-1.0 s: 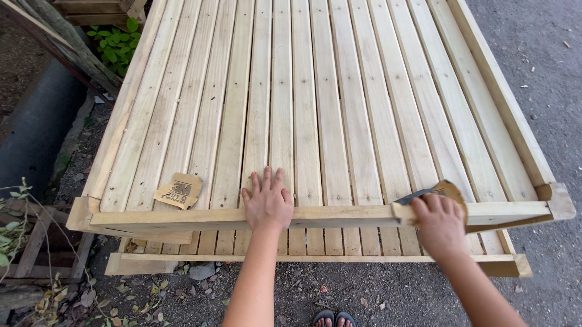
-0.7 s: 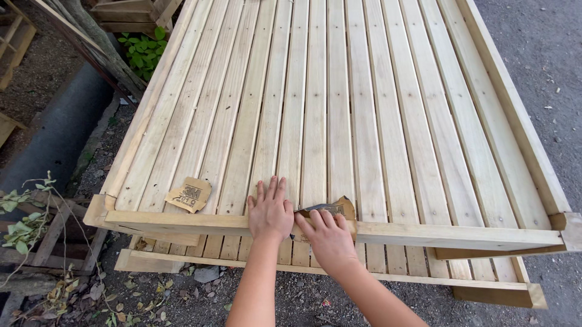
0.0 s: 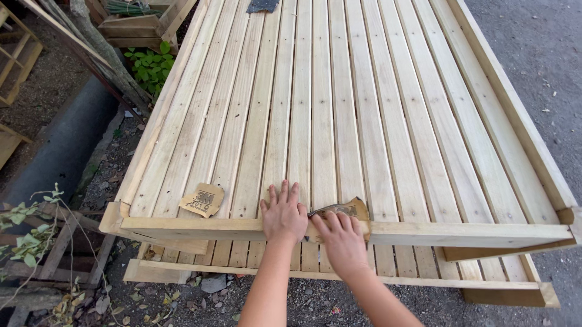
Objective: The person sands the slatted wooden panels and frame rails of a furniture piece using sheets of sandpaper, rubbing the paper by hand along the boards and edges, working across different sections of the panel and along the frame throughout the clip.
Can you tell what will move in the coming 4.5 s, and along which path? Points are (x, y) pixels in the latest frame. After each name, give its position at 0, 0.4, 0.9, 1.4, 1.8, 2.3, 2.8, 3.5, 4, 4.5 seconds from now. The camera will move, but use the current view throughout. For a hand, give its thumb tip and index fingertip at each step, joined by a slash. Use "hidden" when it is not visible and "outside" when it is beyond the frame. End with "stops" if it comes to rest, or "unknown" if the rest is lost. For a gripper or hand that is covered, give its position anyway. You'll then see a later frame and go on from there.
large brown-backed sandpaper sheet: (340, 219) (439, 221) (351, 225) (364, 226) (496, 240) (402, 233) (347, 239) (347, 246) (458, 250) (482, 234)
right hand: (337, 238)/(319, 214) (446, 247)/(439, 213) (347, 245)/(325, 210) (347, 245)/(346, 209) (455, 244)/(470, 205) (373, 238)/(379, 205) (332, 245)/(329, 210) (319, 242)/(321, 207) (433, 245)/(454, 207) (450, 237)/(480, 200)

